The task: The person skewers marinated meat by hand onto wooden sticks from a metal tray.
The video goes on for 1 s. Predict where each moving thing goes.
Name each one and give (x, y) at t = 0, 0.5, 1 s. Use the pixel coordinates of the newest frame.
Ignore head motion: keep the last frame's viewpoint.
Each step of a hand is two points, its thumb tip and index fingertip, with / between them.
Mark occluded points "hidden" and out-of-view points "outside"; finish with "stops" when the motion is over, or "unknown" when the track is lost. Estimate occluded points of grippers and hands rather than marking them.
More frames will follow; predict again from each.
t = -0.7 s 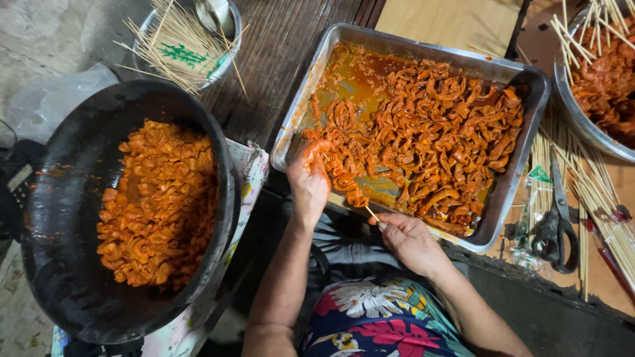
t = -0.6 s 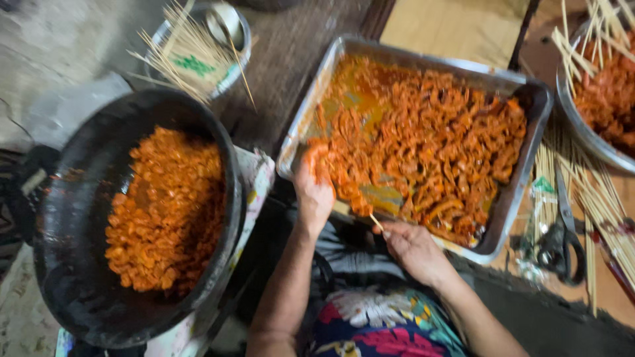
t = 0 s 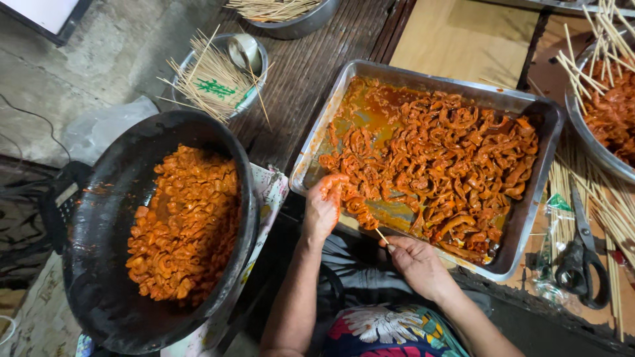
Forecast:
wooden skewer with marinated meat: (360, 210) (363, 191) (396, 204)
left hand: (339, 186)/(345, 178) (326, 172)/(333, 158) (382, 190)/(381, 177)
right hand: (393, 250)/(381, 249) (397, 231)/(386, 235) (426, 249)/(420, 245)

